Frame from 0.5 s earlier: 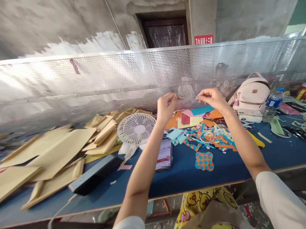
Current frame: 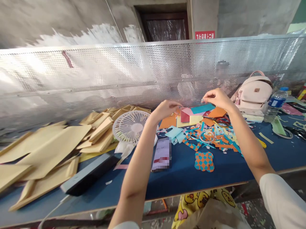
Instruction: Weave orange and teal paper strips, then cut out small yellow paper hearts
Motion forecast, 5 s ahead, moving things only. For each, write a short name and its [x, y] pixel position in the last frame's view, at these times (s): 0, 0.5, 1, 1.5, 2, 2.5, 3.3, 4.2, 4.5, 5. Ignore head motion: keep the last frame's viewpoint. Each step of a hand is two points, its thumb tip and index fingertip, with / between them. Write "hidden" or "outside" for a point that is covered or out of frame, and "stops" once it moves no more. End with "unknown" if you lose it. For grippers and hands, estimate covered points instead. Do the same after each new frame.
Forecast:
thin clear thread: [192, 104] [196, 102] [197, 104] [198, 104] [198, 103] [199, 101] [200, 104] [193, 102] [192, 105] [189, 103]
left hand: [178, 109]/[182, 110] [194, 105]/[194, 93] [199, 106]/[200, 109] [201, 106]/[198, 111] [201, 104]/[195, 116] [198, 106]/[193, 116] [204, 112]/[197, 121] [190, 107]/[191, 102] [193, 109]/[190, 109] [186, 102]/[187, 105]
right hand: [202, 100]/[202, 103] [197, 105]/[196, 109] [197, 100]/[197, 104] [197, 100]/[197, 104] [197, 99]/[198, 102] [199, 92]/[201, 98] [198, 90]/[202, 95] [194, 101]/[196, 104] [194, 103]/[195, 107] [195, 103]/[193, 105]

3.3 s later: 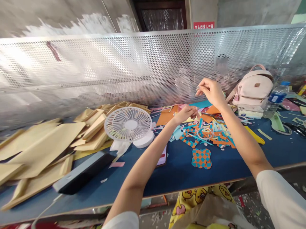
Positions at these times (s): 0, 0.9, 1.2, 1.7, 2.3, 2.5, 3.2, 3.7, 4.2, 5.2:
thin clear thread: [198, 99] [190, 97] [189, 101] [186, 99] [185, 96] [185, 97] [184, 97] [183, 97] [181, 98] [180, 99]
left hand: [201, 108]/[194, 117] [187, 103]/[188, 98] [190, 105]/[188, 105] [182, 97]/[184, 101] [186, 96]/[185, 98] [186, 95]/[186, 96] [186, 91]/[186, 95] [182, 89]/[182, 91] [178, 88]/[179, 90] [177, 89]/[177, 89]
right hand: [195, 85]/[200, 90] [192, 96]/[193, 100] [192, 99]/[192, 103] [193, 99]/[190, 101] [186, 101]/[187, 100] [185, 101]/[186, 101] [181, 104]/[181, 106] [181, 105]/[182, 106] [182, 107]/[184, 108] [182, 111]/[182, 111]

